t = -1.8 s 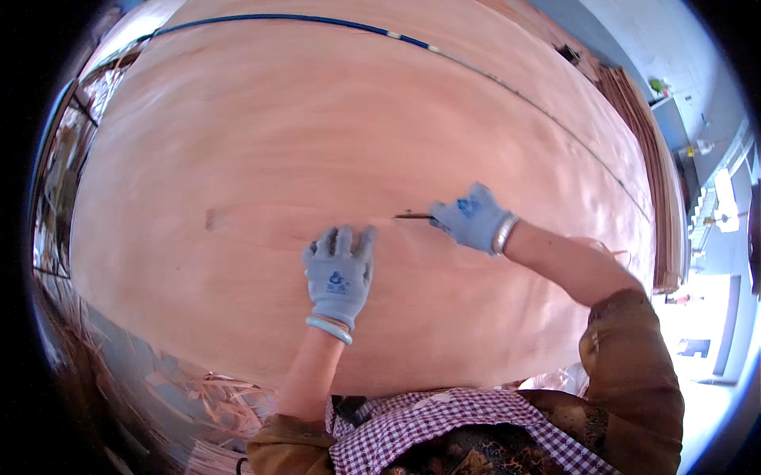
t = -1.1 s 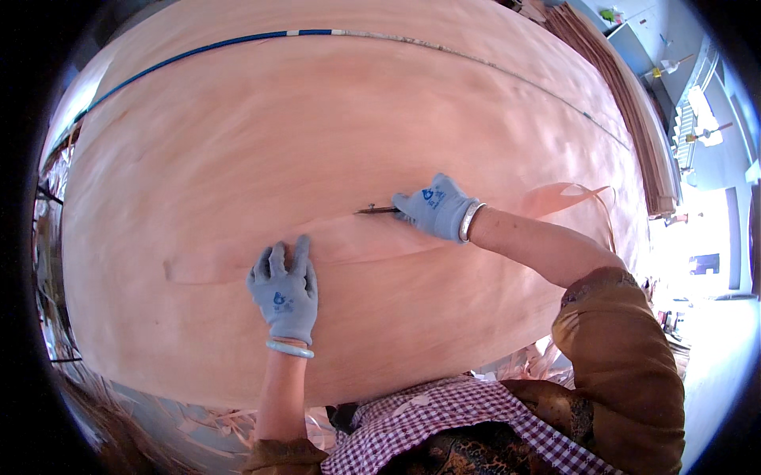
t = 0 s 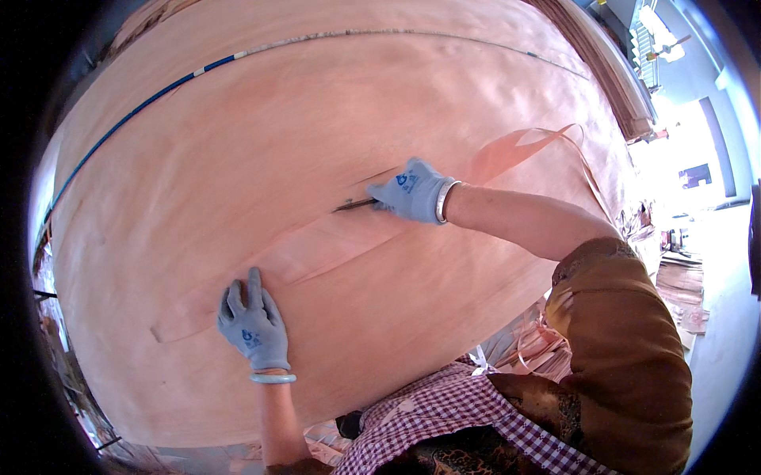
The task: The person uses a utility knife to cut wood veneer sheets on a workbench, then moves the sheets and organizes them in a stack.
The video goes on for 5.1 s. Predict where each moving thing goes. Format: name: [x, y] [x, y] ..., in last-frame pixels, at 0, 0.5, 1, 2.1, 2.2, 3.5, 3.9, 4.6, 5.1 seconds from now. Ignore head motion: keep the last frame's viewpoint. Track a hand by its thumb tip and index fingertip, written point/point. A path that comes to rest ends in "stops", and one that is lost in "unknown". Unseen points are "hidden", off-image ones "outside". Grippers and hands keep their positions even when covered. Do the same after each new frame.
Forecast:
black utility knife: [359, 203] [389, 194] [443, 186] [522, 134] [532, 135] [302, 229] [299, 228] [462, 405] [439, 395]
narrow wood veneer strip: [351, 235] [360, 227] [378, 216] [423, 184] [430, 178] [195, 316] [232, 446] hidden hidden
left hand: [260, 293]/[252, 272] [259, 294]/[253, 273] [258, 293]/[251, 274] [256, 294]/[249, 273] [257, 293]/[250, 272] [176, 321]/[171, 314] [222, 456]/[221, 457] [293, 450]/[292, 437] [239, 419]/[240, 409]
right hand: [392, 206]/[388, 201] [414, 198]/[414, 193] [460, 194]/[463, 188] [512, 143]/[505, 135] [522, 142]/[514, 132] [310, 251]/[317, 242] [309, 249]/[315, 237] [467, 423]/[454, 416] [433, 420]/[430, 410]

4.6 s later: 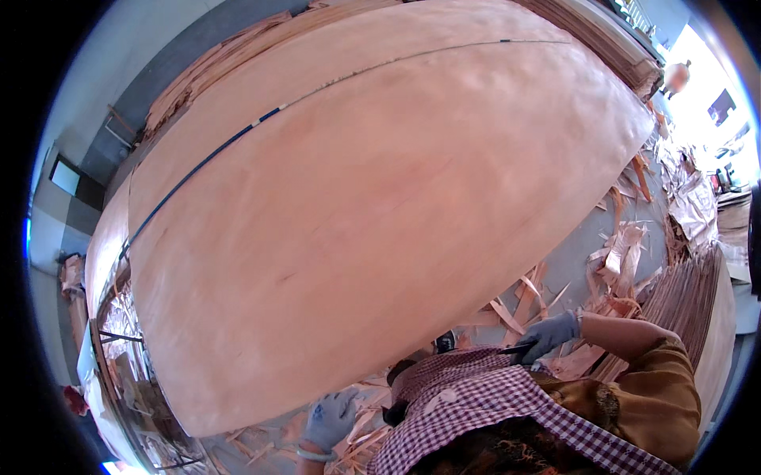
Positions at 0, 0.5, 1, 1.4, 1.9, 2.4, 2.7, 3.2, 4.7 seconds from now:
black utility knife: [518, 348] [478, 311] [320, 307] [361, 344] [302, 289] [298, 259] [296, 260] [351, 258] [452, 152]
white tape strip: hidden [458, 347] [281, 320] [266, 319] [266, 300] [282, 269] [311, 287] [333, 254] [466, 166]
left hand: [353, 407]/[354, 395] [304, 373]/[306, 364] [310, 324]/[313, 324] [278, 313]/[282, 319] [276, 296]/[280, 300] [283, 272]/[276, 268] [299, 292]/[293, 272] [297, 298]/[292, 278] [445, 179]/[448, 162]
right hand: [526, 365]/[513, 363] [475, 336]/[476, 335] [319, 326]/[337, 328] [363, 340]/[363, 329] [300, 308]/[304, 307] [305, 274]/[311, 269] [305, 272]/[312, 268] [346, 265]/[355, 272] [457, 166]/[462, 167]

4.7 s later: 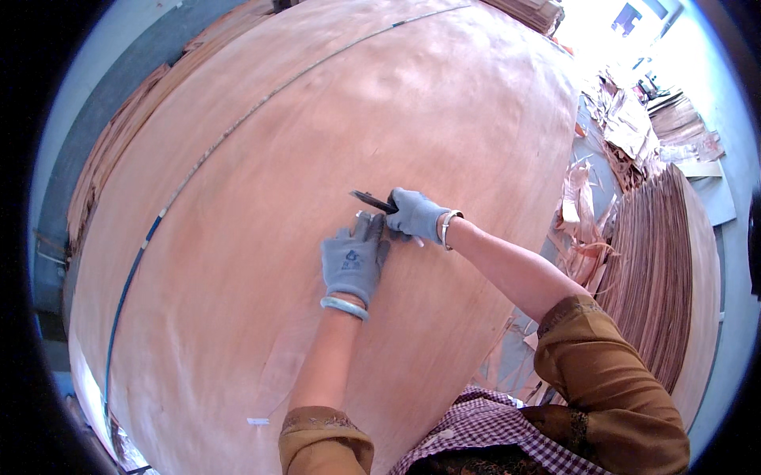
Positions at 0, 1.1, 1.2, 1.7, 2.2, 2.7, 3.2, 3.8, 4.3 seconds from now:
black utility knife: [376, 203] [298, 286] [296, 287] [296, 292] [319, 296] [340, 298] [345, 448] [249, 455] [229, 433]
white tape strip: [404, 235] [295, 317] [285, 318] [300, 320] [309, 331] [315, 341] [318, 369] hidden hidden
left hand: [380, 246]/[376, 222] [311, 328]/[297, 304] [301, 328]/[287, 305] [312, 326]/[300, 307] [314, 334]/[303, 310] [353, 358]/[336, 332] outside unknown
right hand: [388, 221]/[394, 217] [311, 301]/[318, 298] [312, 302]/[319, 300] [315, 304]/[321, 303] [321, 317]/[332, 315] [355, 311]/[362, 299] [354, 463]/[354, 456] [256, 462]/[263, 451] [227, 437]/[228, 430]

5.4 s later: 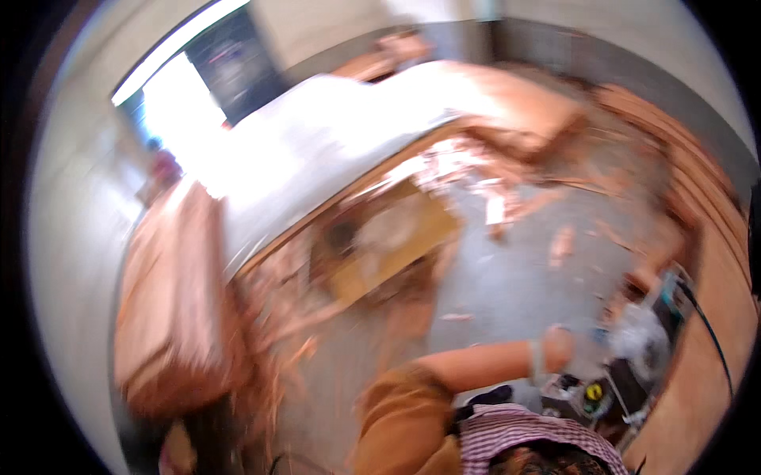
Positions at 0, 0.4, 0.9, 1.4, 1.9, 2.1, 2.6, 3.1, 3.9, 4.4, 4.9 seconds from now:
black utility knife: [640, 465] [634, 471] [637, 385] [574, 463] [524, 443] [534, 414] [545, 399] [519, 456] outside hidden hidden
long blue telescopic rod: [721, 354] [721, 354] hidden hidden [687, 425] [691, 346] [731, 235] [596, 465] outside hidden hidden
left hand: [596, 372]/[601, 353] [630, 276]/[633, 263] [658, 307]/[659, 305] [671, 335]/[672, 334] [700, 349]/[703, 341] [700, 360]/[706, 351] [694, 374]/[696, 373] [717, 343]/[718, 347] outside outside unknown
right hand: [635, 471]/outside [626, 469]/outside [637, 377]/[640, 375] [576, 453]/[573, 448] [530, 431]/[527, 439] [538, 402]/[541, 407] [548, 387]/[552, 389] [534, 444]/[527, 452] outside unknown

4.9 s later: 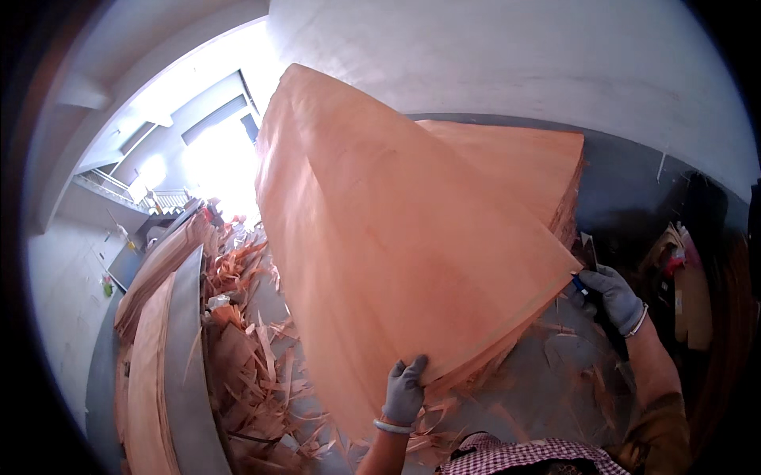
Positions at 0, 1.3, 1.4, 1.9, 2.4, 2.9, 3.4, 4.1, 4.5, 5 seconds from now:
black utility knife: [590, 254] [568, 159] [568, 157] [564, 165] [581, 169] [561, 163] [565, 160] [569, 169] [570, 172] [569, 177]
long blue telescopic rod: [578, 284] [586, 175] [586, 172] [584, 181] [596, 184] [582, 178] [584, 174] [587, 184] [574, 179] [571, 182]
large wood veneer sheet: [386, 226] [439, 206] [439, 208] [441, 199] [439, 203] [444, 210] [462, 216] [474, 202] [475, 202] [468, 199]
left hand: [428, 375]/[424, 355] [459, 325]/[457, 325] [449, 363]/[446, 363] [418, 382]/[417, 382] [434, 390]/[435, 391] [436, 372]/[429, 373] [439, 385]/[436, 386] [429, 389]/[428, 389] [434, 375]/[430, 377] [441, 353]/[431, 360]
right hand: [588, 272]/[578, 279] [568, 164]/[570, 168] [568, 162]/[571, 166] [564, 171]/[568, 175] [579, 175]/[581, 177] [563, 167]/[567, 170] [566, 167]/[567, 171] [568, 173]/[570, 170] [568, 176]/[567, 174] [567, 179]/[565, 178]

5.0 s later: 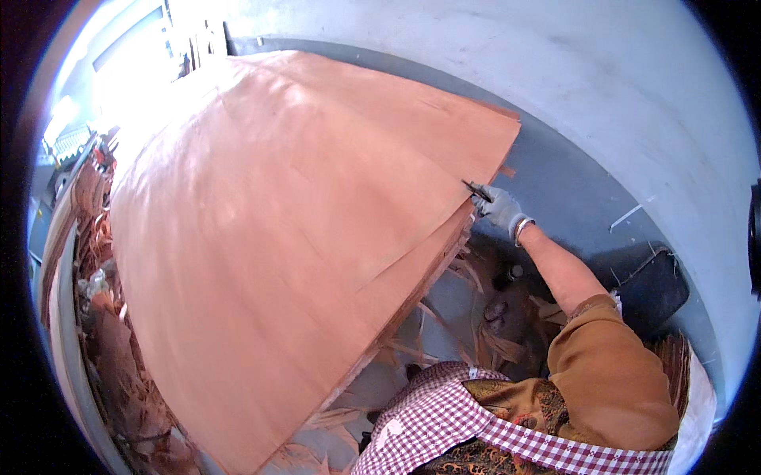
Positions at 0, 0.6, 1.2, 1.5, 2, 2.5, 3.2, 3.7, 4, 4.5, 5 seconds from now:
black utility knife: [478, 192] [482, 207] [478, 218] [532, 182] [595, 230] [530, 216] [436, 222] [437, 223] [436, 217] [439, 226] [467, 222]
long blue telescopic rod: [478, 203] [475, 208] [465, 215] [518, 173] [412, 87] [337, 86] [237, 141] [224, 133] [226, 131] [269, 145] [269, 121]
large wood veneer sheet: [279, 208] [278, 202] [256, 181] [273, 176] [267, 179] [245, 250] [231, 256] [225, 256] [228, 255] [237, 259] [296, 176]
left hand: [226, 458]/[222, 454] [232, 458]/[215, 456] [333, 388]/[324, 364] [333, 386]/[326, 363] [331, 390]/[325, 363] [291, 444]/[273, 445] [241, 446]/[225, 436] [260, 439]/[258, 431] [266, 436]/[266, 431] [278, 435]/[284, 435] [268, 437]/[263, 436]
right hand: [470, 198]/[469, 190] [475, 221]/[478, 213] [474, 238]/[478, 241] [532, 201]/[533, 196] [591, 240]/[593, 237] [523, 231]/[523, 233] [432, 238]/[435, 245] [433, 238]/[439, 240] [435, 232]/[441, 231] [434, 246]/[433, 242] [456, 227]/[455, 230]

